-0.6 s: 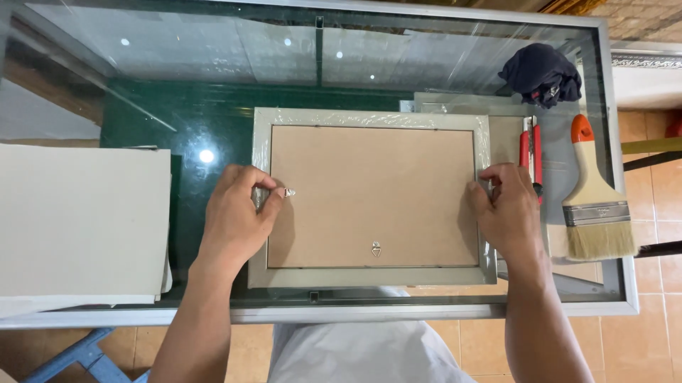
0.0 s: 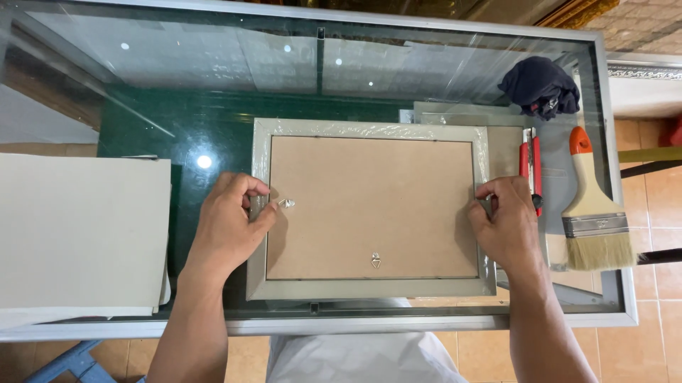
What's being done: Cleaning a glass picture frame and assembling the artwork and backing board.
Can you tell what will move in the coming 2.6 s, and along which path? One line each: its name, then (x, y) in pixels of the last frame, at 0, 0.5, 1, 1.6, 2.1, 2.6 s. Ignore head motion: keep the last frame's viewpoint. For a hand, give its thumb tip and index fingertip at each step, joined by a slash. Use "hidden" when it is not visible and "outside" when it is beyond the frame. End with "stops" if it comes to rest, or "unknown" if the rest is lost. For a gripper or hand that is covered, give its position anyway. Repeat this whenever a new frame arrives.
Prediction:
left hand: (274, 207)/(266, 192) (274, 205)/(265, 191) (316, 288)/(313, 284) (295, 193)/(293, 184) (311, 139)/(307, 133) (316, 137)/(312, 135)
right hand: (476, 204)/(482, 194) (475, 205)/(478, 192) (435, 287)/(437, 279) (455, 209)/(456, 195) (436, 146)/(439, 139) (436, 145)/(439, 139)

